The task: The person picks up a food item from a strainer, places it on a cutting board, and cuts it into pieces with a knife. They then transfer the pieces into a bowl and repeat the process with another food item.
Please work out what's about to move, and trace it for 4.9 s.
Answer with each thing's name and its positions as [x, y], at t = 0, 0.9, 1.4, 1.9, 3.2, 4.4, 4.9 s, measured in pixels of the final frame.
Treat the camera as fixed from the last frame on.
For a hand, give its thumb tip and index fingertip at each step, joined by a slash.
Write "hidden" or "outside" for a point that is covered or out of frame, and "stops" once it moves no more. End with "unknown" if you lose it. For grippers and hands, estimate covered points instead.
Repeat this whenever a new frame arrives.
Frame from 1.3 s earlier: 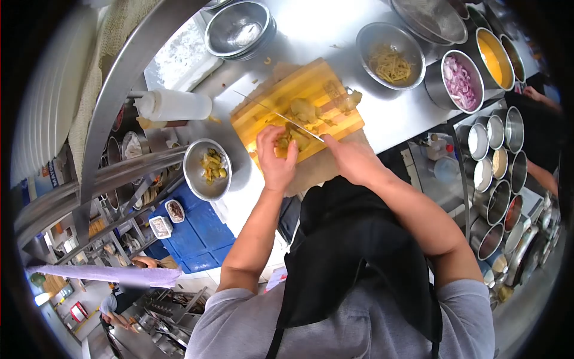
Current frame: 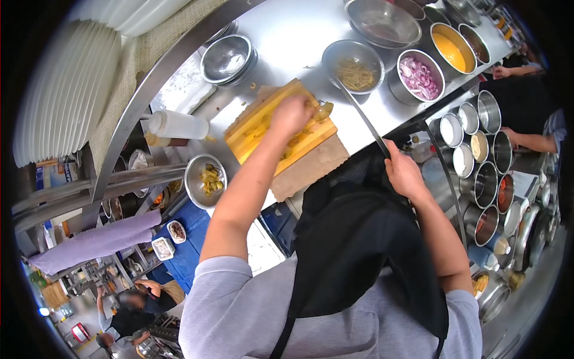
long chef's knife: [366, 120] [366, 98] [355, 99] [312, 131] [285, 152] [272, 137] [284, 151]
bunch of green pickle pieces: [288, 151] [288, 151] [288, 151] [288, 151] [277, 160] stops
thin green pickle slice: [323, 111] [298, 118] [284, 122] stops
left hand: [309, 111]/[306, 104] [294, 110]/[292, 102] [277, 118]/[273, 109] [239, 147]/[243, 134] [281, 158]/[275, 149] stops
right hand: [388, 162]/[385, 144] [392, 152]/[392, 131] [384, 146]/[382, 125] [353, 166]/[349, 154] [340, 183]/[324, 165] [324, 163]/[308, 148] [340, 182]/[327, 167]

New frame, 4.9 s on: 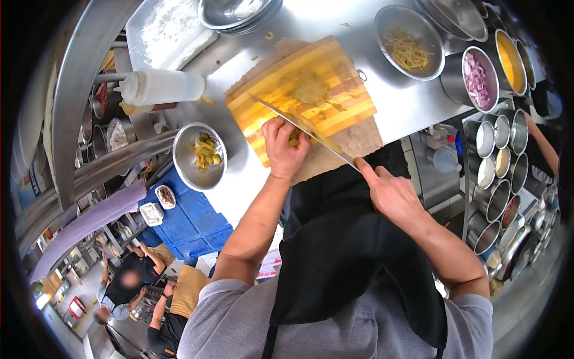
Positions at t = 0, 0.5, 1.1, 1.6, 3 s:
long chef's knife: [309, 132] [309, 129] [282, 106] [313, 114] [355, 83]
bunch of green pickle pieces: [293, 138] [294, 138] [294, 135] [305, 139] [305, 139]
thin green pickle slice: [304, 125] [304, 125] [311, 119] [318, 113] [357, 88]
left hand: [300, 133]/[295, 124] [300, 134]/[295, 123] [301, 134]/[295, 125] [301, 121]/[313, 106] [340, 88]/[348, 77]
right hand: [376, 185]/[362, 162] [373, 182]/[357, 157] [337, 147]/[328, 129] [369, 146]/[355, 126] [406, 135]/[392, 105]

